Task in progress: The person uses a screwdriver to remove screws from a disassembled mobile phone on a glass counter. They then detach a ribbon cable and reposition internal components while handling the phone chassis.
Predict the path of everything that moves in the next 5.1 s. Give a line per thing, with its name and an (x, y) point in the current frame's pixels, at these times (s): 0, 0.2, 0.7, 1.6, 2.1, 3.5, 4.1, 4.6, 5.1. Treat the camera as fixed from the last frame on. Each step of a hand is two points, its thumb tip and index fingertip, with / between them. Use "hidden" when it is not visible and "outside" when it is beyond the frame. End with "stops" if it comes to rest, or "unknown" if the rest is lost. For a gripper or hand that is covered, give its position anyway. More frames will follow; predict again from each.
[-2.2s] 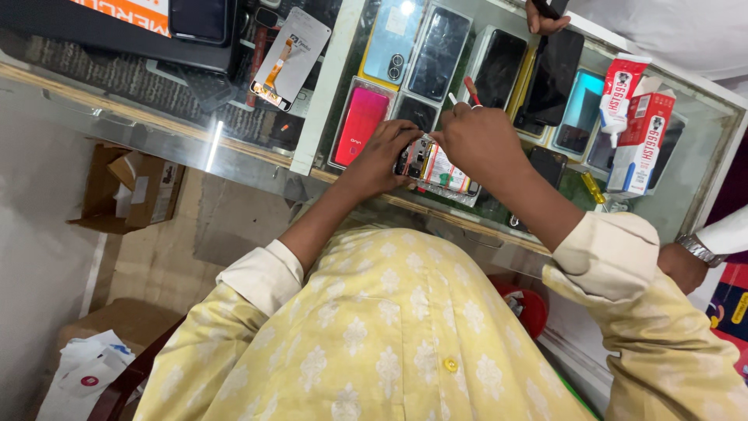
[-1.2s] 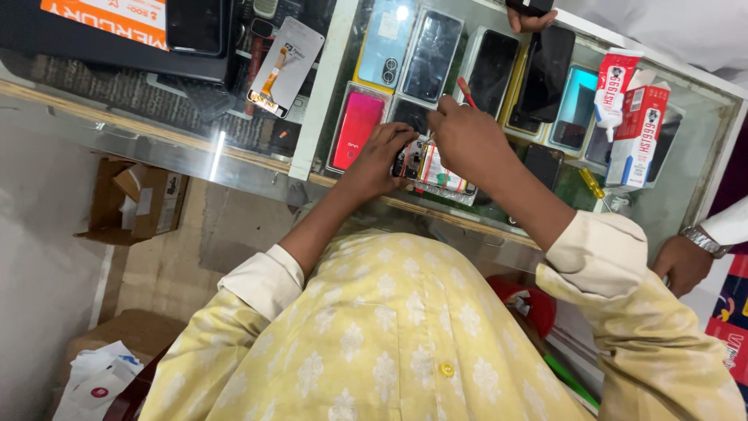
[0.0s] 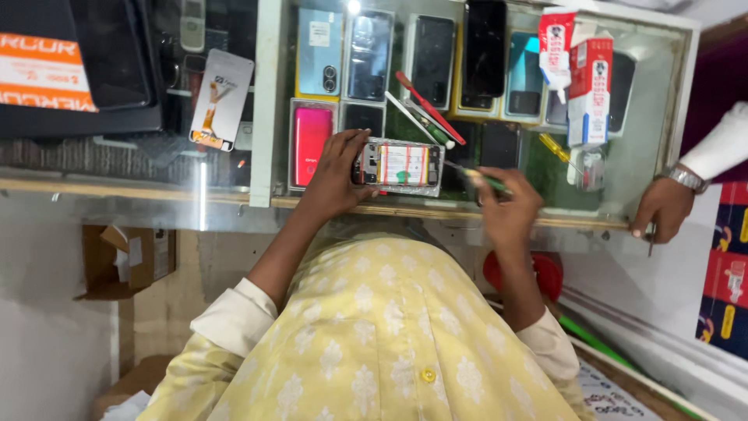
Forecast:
green precision screwdriver with white cap: (482, 179) (535, 184) (534, 177) (493, 179) (469, 177) (448, 202) (434, 191) (395, 168) (375, 167)
left hand: (375, 193)/(367, 132) (376, 183)/(366, 140) (391, 187)/(395, 187) (410, 149)/(429, 155) (396, 150)/(408, 155) (392, 201)/(399, 206) (366, 198)/(381, 201) (363, 199)/(348, 156) (367, 206)/(363, 168)
right hand: (479, 179)/(481, 167) (534, 183)/(541, 176) (528, 177)/(538, 168) (492, 190)/(502, 181) (465, 183)/(470, 172) (449, 202)/(469, 178) (433, 189)/(450, 164) (384, 173)/(389, 150) (365, 175)/(363, 154)

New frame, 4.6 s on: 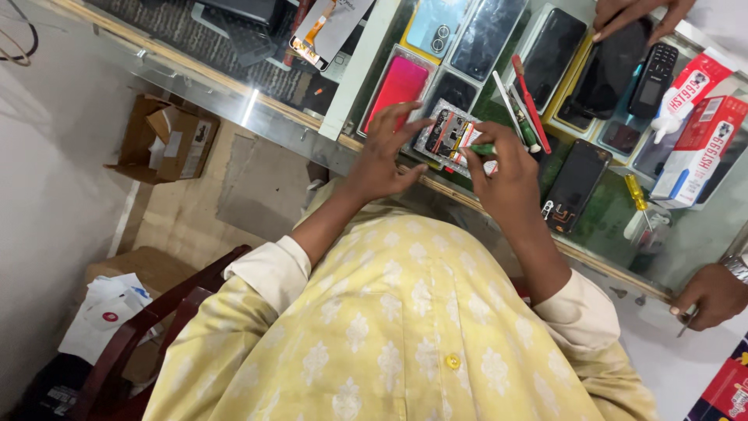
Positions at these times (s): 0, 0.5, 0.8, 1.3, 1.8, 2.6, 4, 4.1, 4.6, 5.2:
green precision screwdriver with white cap: (477, 149) (458, 139) (460, 140) (458, 138) (448, 140) hidden hidden (453, 145) (580, 202) (562, 204)
left hand: (425, 170)/(431, 120) (426, 177)/(441, 138) (427, 178)/(439, 139) (428, 177)/(439, 139) (432, 171)/(440, 123) (438, 160)/(453, 104) (432, 161)/(450, 106) (433, 162)/(448, 104) (433, 160)/(446, 103) (456, 137)/(461, 132)
right hand: (463, 150)/(480, 128) (443, 145)/(453, 122) (443, 144)/(452, 122) (442, 144)/(449, 121) (439, 149)/(440, 128) (446, 152)/(450, 132) (435, 152)/(446, 146) (445, 153)/(454, 148) (577, 202)/(589, 197) (562, 205)/(567, 199)

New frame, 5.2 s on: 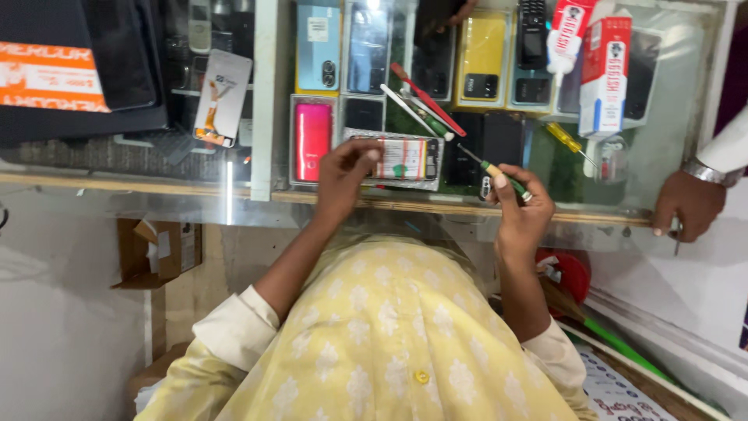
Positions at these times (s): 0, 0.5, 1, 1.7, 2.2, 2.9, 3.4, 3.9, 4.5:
green precision screwdriver with white cap: (499, 175) (452, 176) (449, 176) (442, 183) (445, 185) (439, 185) (439, 179) (432, 175) (443, 168)
left hand: (377, 153)/(381, 146) (385, 149)/(400, 155) (384, 153)/(396, 157) (389, 162)/(400, 166) (387, 161)/(396, 167) (385, 161)/(395, 167) (387, 178)/(397, 181) (383, 176)/(393, 180) (369, 163)/(393, 176)
right hand: (499, 177)/(502, 169) (455, 179)/(454, 168) (447, 179)/(449, 168) (443, 183)/(448, 173) (446, 186)/(451, 179) (439, 184)/(445, 175) (438, 183)/(460, 158) (429, 176)/(447, 156) (440, 168)/(459, 148)

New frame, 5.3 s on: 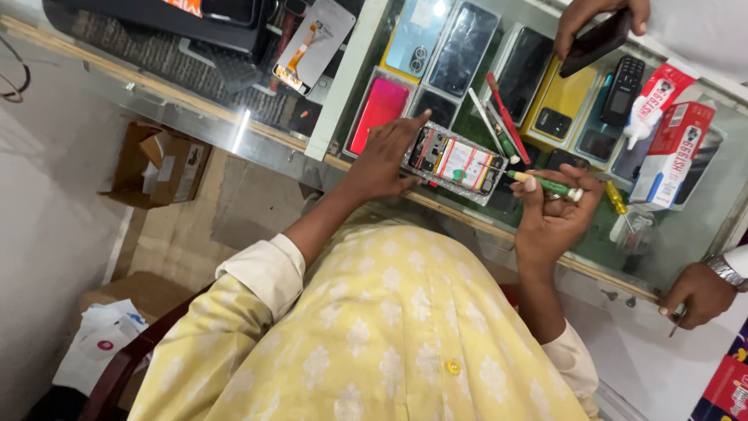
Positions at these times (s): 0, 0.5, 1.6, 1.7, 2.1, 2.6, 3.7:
green precision screwdriver with white cap: (534, 181) (502, 163) (451, 119) (452, 118) (451, 119) hidden hidden
left hand: (420, 182)/(427, 109) (418, 177)/(421, 100) (419, 182)/(434, 124) (419, 182)/(434, 125) (416, 182)/(432, 126) (420, 175)/(426, 111) (420, 176)/(426, 107)
right hand: (532, 177)/(566, 170) (500, 159)/(528, 145) (440, 125)/(448, 98) (439, 126)/(448, 98) (439, 127)/(448, 100) (438, 124)/(441, 113) (435, 129)/(442, 121)

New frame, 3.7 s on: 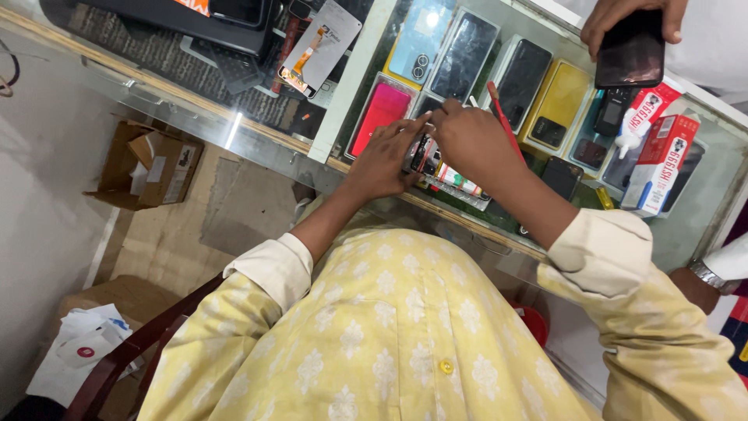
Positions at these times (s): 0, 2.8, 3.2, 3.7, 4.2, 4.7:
green precision screwdriver with white cap: hidden (573, 208) (563, 203) (550, 197) (534, 200) (523, 203)
right hand: (437, 134)/(443, 127) (580, 218)/(583, 214) (569, 210)/(574, 206) (555, 203)/(560, 196) (543, 209)/(545, 196) (534, 210)/(532, 199)

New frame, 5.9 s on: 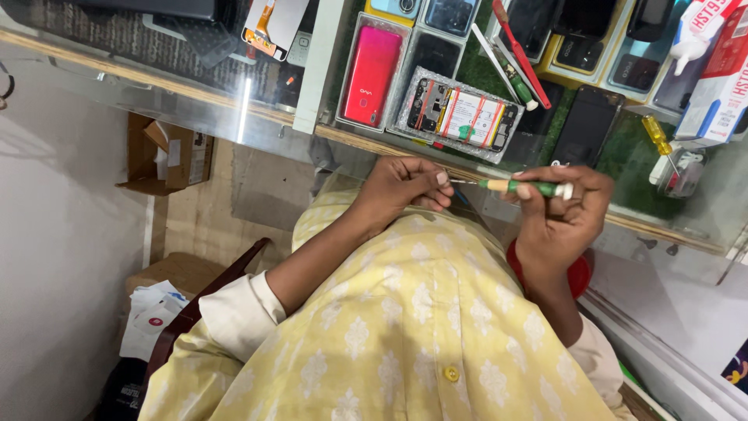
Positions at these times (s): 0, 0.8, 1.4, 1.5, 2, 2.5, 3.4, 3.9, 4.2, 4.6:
green precision screwdriver with white cap: (510, 187) (514, 162) (477, 127) (474, 128) (476, 123) (473, 120) hidden hidden hidden hidden
left hand: (441, 176)/(446, 184) (443, 169)/(451, 184) (434, 157)/(449, 118) (433, 161)/(449, 120) (432, 164)/(453, 119) (433, 161)/(451, 117) (430, 139)/(432, 66) stops
right hand: (526, 182)/(557, 171) (509, 167)/(571, 142) (468, 132)/(511, 121) (465, 131)/(504, 121) (466, 126)/(506, 117) (461, 124)/(497, 108) (452, 136)/(454, 129) (436, 135)/(449, 127) (442, 135)/(459, 127) (443, 139)/(449, 130)

